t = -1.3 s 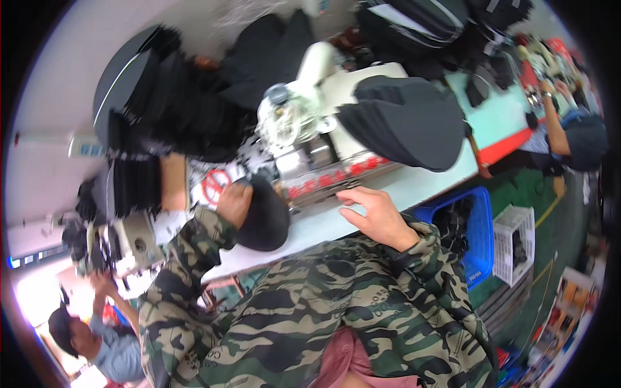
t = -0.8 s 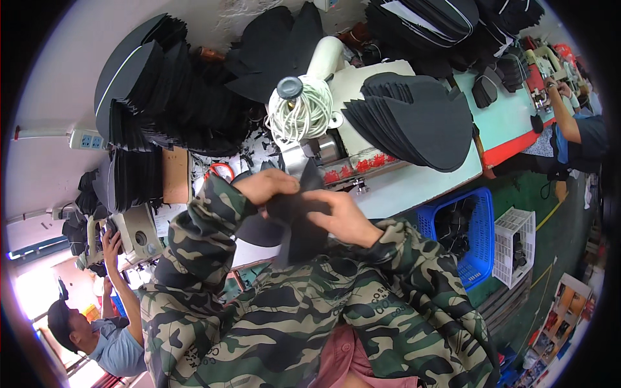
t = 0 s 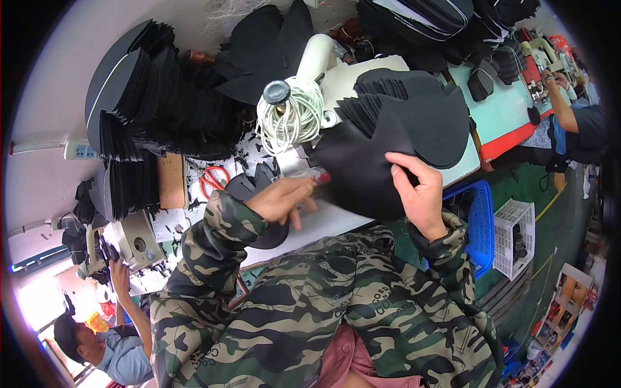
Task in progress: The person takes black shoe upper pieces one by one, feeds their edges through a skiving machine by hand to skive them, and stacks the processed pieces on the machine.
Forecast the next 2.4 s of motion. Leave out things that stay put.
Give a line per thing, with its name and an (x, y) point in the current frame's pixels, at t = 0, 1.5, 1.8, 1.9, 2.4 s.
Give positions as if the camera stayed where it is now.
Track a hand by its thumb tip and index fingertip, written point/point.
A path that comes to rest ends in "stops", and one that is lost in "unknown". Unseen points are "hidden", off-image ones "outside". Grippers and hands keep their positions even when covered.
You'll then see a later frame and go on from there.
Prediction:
black shoe upper piece: (364, 170) (432, 118) stops
black shoe upper piece: (261, 218) (273, 212) (318, 193) (323, 192) (338, 168)
left hand: (306, 181)/(313, 188) (284, 172)/(285, 183) (297, 166)/(301, 169) (307, 171)/(311, 172) (295, 155)/(297, 164)
right hand: (393, 168)/(385, 156) (299, 218)/(291, 197) (326, 197)/(315, 183) (342, 191)/(331, 180) (360, 160)/(356, 140)

